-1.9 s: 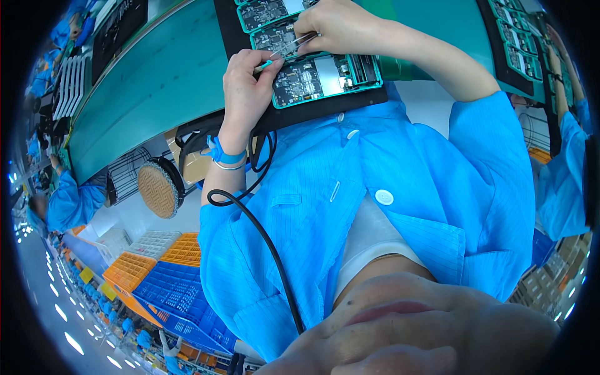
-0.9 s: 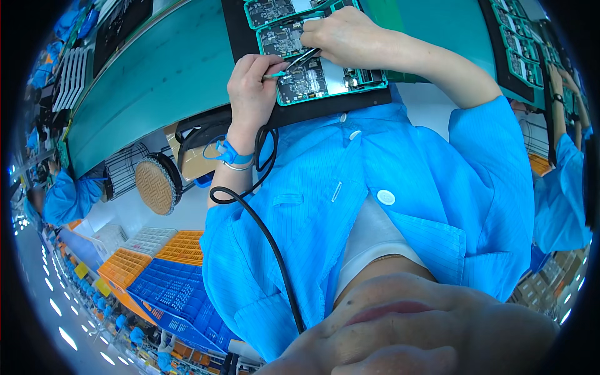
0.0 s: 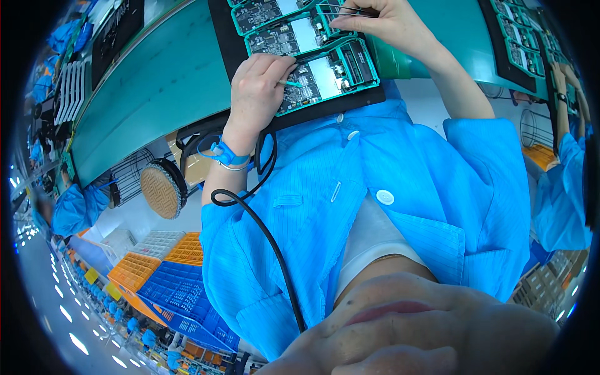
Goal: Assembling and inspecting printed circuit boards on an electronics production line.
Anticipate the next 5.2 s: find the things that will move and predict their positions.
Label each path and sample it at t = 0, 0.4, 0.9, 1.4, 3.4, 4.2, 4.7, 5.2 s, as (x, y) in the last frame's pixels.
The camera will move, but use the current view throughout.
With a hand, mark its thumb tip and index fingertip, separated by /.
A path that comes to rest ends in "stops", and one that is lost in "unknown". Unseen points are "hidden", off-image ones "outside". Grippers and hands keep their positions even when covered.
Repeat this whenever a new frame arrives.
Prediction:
metal tweezers: (349, 11) (314, 29) (298, 64) (294, 65) (291, 65) (272, 22) stops
small teal stick tool: (291, 83) (276, 82) (266, 66) (280, 74) (282, 77) (260, 30) stops
left hand: (290, 68)/(293, 61) (287, 71)/(283, 58) (261, 78)/(264, 63) (266, 87)/(271, 77) (263, 88)/(275, 79) (250, 39)/(253, 33) (250, 44)/(255, 39) (249, 44)/(254, 39)
right hand: (339, 26)/(347, 21) (336, 31)/(335, 21) (317, 59)/(313, 53) (311, 58)/(313, 50) (309, 63)/(313, 52) (288, 14)/(298, 7) (287, 19)/(295, 10) (284, 17)/(290, 9)

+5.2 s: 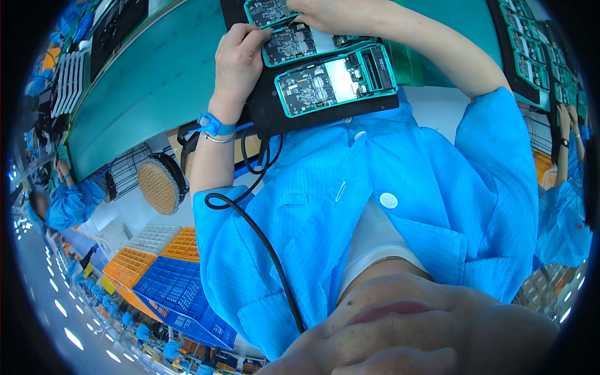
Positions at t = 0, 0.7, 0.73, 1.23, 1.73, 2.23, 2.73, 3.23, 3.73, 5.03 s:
metal tweezers: (287, 22) (288, 22) (289, 23) (290, 17) (279, 4) outside outside outside outside hidden
left hand: (262, 40)/(269, 34) (258, 39)/(271, 33) (258, 39)/(270, 33) (261, 29)/(267, 24) (250, 1)/outside (253, 3)/outside (253, 3)/outside (252, 2)/outside (250, 3)/outside outside
right hand: (303, 14)/(309, 6) (305, 20)/(310, 10) (305, 20)/(310, 10) (306, 14)/(312, 5) outside outside outside outside outside outside

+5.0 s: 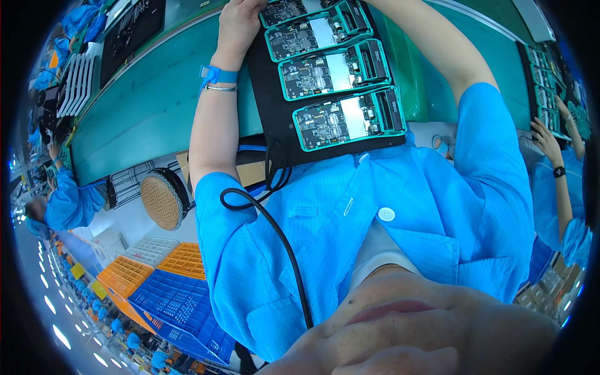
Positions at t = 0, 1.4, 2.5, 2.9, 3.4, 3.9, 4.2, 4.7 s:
black tray of four green-cased circuit boards: (321, 64) (321, 64) (321, 64) (308, 65) (316, 68) (329, 59) (369, 53) (376, 52)
metal tweezers: hidden hidden hidden (400, 123) (445, 112) (438, 131) (458, 126) hidden
small teal stick tool: hidden hidden outside (222, 54) (229, 71) (243, 41) (266, 49) (135, 92)
left hand: (261, 3)/(265, 3) (264, 2)/(267, 1) outside (234, 56)/(229, 51) (256, 82)/(240, 78) (262, 61)/(254, 44) (269, 76)/(275, 44) (141, 94)/(142, 86)
right hand: outside outside (412, 94)/(417, 100) (390, 130)/(397, 136) (418, 108)/(412, 98) (419, 117)/(414, 113) (447, 108)/(444, 107) (465, 104)/(468, 100)

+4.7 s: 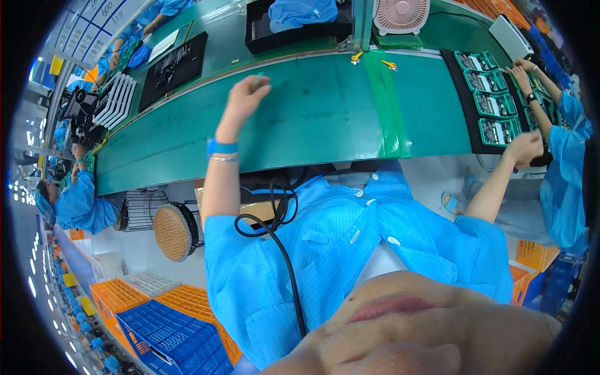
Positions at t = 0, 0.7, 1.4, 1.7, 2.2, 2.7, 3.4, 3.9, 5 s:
small teal stick tool: (257, 82) (240, 72) (241, 74) (243, 70) (239, 70) (221, 90) (228, 79) (223, 84) hidden
blue cloth cap: (302, 12) (306, 1) outside outside outside outside stops
white tray of black parts: (125, 97) (125, 97) (125, 97) (125, 97) (125, 97) (125, 97) (125, 97) (125, 97) (98, 111)
left hand: (268, 87)/(267, 80) (242, 73)/(238, 71) (242, 73)/(240, 71) (244, 69)/(242, 68) (243, 68)/(240, 66) (226, 90)/(223, 89) (234, 79)/(231, 78) (226, 84)/(222, 84) (96, 126)/(96, 126)
right hand: (537, 128)/(535, 128) (299, 12)/outside outside outside outside (419, 8)/(425, 11) outside/(433, 0) (435, 10)/(432, 14) (178, 139)/(184, 137)

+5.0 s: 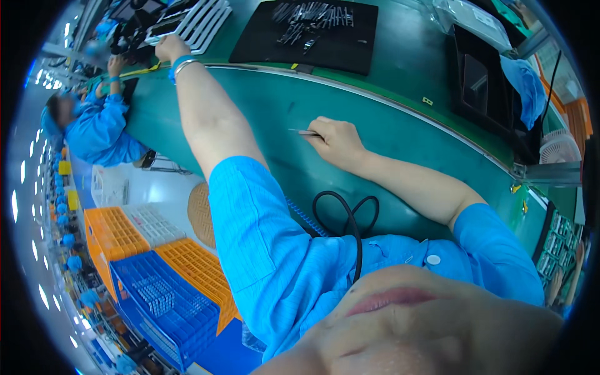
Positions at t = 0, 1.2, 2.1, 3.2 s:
metal tweezers: (306, 133) (312, 122) hidden hidden
white tray of black parts: (183, 21) (225, 7) hidden (555, 290)
left hand: (169, 34)/(169, 34) (212, 8)/(207, 19) (446, 168)/(439, 155) (489, 127)/(486, 128)
right hand: (306, 136)/(312, 135) (314, 127)/(320, 128) (500, 124)/(486, 122) unknown

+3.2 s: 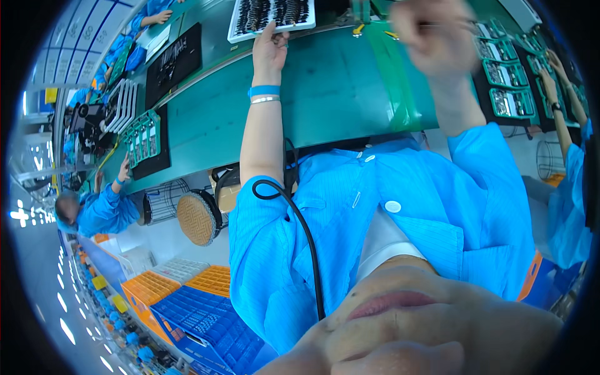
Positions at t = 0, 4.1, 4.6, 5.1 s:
black tray of four green-cased circuit boards: (146, 141) (146, 141) (149, 136) (157, 150)
white tray of black parts: (272, 13) outside stops
left hand: (272, 23)/(274, 26) (114, 174)/(110, 174) (158, 158)/(162, 160) (173, 161)/(176, 163)

